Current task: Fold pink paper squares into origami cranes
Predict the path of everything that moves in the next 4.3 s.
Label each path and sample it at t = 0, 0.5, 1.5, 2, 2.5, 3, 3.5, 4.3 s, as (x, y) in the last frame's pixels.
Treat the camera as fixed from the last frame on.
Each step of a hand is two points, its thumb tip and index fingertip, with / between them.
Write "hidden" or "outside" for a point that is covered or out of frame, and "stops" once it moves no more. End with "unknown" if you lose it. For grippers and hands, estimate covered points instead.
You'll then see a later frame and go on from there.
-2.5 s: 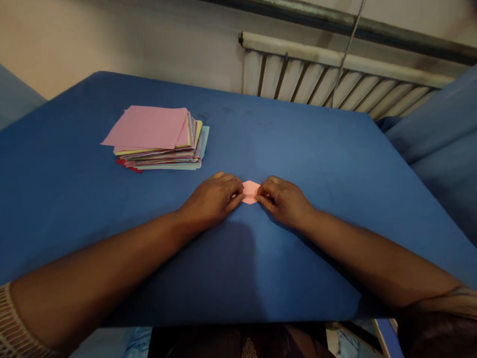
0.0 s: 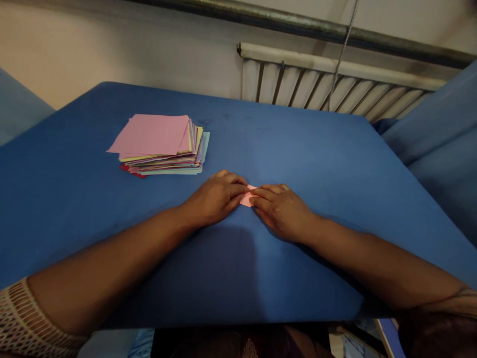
small folded pink origami paper: (248, 196) (248, 195) (247, 195) (251, 195) (251, 194) (248, 194) (246, 194) (241, 178)
left hand: (245, 197)/(250, 194) (245, 201)/(248, 198) (242, 189)/(242, 191) (243, 195)/(246, 198) (245, 191)/(242, 193) (243, 192)/(243, 190) (241, 192)/(245, 183) (234, 178)/(237, 181)
right hand: (256, 209)/(248, 203) (256, 206)/(248, 201) (256, 201)/(248, 195) (262, 199)/(257, 196) (260, 192)/(263, 193) (252, 192)/(255, 189) (251, 194)/(250, 184) (248, 180)/(244, 182)

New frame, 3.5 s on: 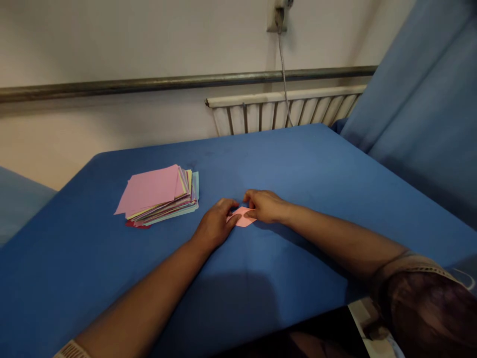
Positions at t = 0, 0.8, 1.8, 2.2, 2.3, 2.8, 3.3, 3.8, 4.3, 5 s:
small folded pink origami paper: (243, 216) (234, 204) (237, 214) stops
left hand: (238, 216)/(240, 207) (229, 206)/(232, 207) (234, 218)/(234, 219) (231, 220)/(231, 219) (230, 220)/(230, 219) (230, 224)/(239, 223) (230, 224)/(234, 226) (231, 218)/(228, 218) (236, 213)/(234, 210) (236, 212)/(237, 209)
right hand: (247, 215)/(244, 206) (240, 204)/(238, 207) (245, 214)/(247, 216) (247, 221)/(244, 225) (248, 220)/(246, 226) (255, 219)/(252, 223) (242, 224)/(242, 229) (241, 217)/(245, 218) (239, 216)/(241, 210) (241, 215)/(242, 208)

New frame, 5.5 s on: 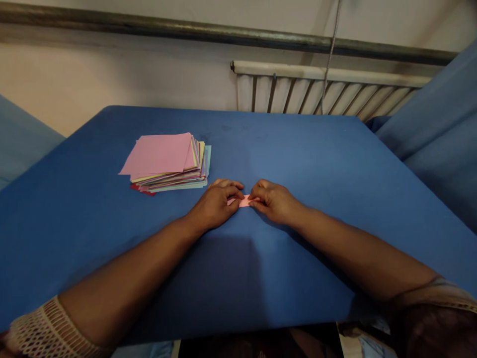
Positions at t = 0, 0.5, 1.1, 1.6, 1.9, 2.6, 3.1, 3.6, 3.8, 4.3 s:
right hand: (252, 204)/(251, 205) (253, 207)/(251, 204) (253, 204)/(250, 204) (255, 206)/(248, 204) (255, 204)/(249, 204) (256, 202)/(249, 204) (253, 201)/(251, 202) (252, 198)/(251, 195) (252, 197)/(252, 198) (252, 203)/(254, 201)

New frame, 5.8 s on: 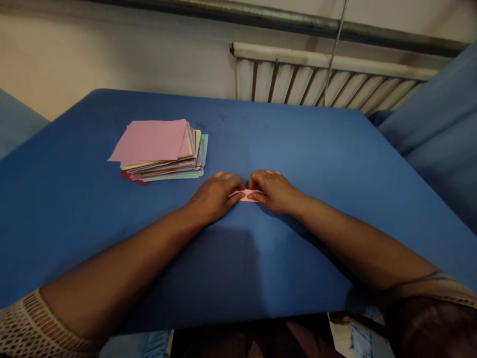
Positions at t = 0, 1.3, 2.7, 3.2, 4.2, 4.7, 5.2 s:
small folded pink origami paper: (246, 196) (245, 184) (245, 186) (243, 183) (244, 198) (248, 192) (243, 185)
left hand: (244, 194)/(244, 193) (245, 183)/(241, 187) (244, 188)/(245, 177) (243, 182)/(234, 177) (248, 187)/(243, 194) (249, 190)/(247, 185) (244, 183)/(237, 181)
right hand: (247, 195)/(250, 190) (246, 182)/(253, 183) (251, 184)/(247, 180) (243, 182)/(247, 174) (245, 181)/(251, 201) (250, 174)/(256, 191) (243, 186)/(251, 190)

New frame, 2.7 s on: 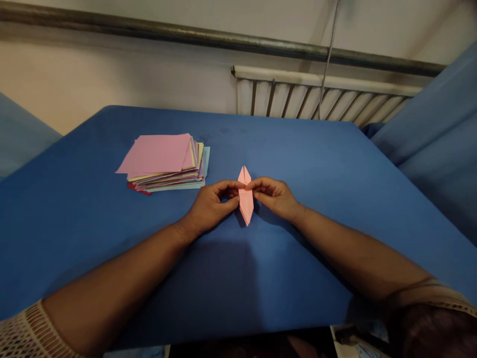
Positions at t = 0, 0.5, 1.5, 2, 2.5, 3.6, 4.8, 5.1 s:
small folded pink origami paper: (245, 196) (243, 194) (245, 208) (249, 202) (244, 195) (244, 191) (244, 186) (243, 195)
left hand: (245, 198)/(246, 188) (244, 193)/(235, 188) (248, 197)/(244, 204) (249, 200)/(247, 195) (244, 193)/(238, 192) (244, 193)/(236, 188) (246, 197)/(241, 197) (245, 192)/(239, 195)
right hand: (251, 195)/(248, 190) (244, 193)/(248, 184) (245, 192)/(251, 210) (250, 185)/(256, 201) (243, 196)/(252, 200) (252, 194)/(245, 191) (243, 196)/(251, 191) (242, 198)/(252, 205)

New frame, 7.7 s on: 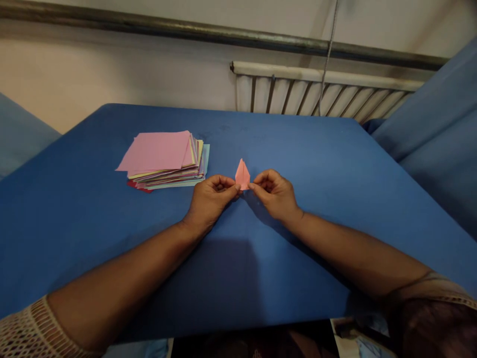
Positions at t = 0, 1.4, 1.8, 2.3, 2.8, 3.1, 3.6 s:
left hand: (244, 187)/(236, 188) (244, 191)/(238, 189) (247, 193)/(235, 187) (248, 194)/(239, 193) (247, 191)/(241, 196) (249, 196)/(239, 195) (247, 192)/(241, 193)
right hand: (247, 187)/(252, 185) (243, 200)/(237, 189) (243, 190)/(242, 197) (242, 191)/(248, 193) (245, 184)/(249, 195) (243, 190)/(248, 195) (246, 186)/(249, 192)

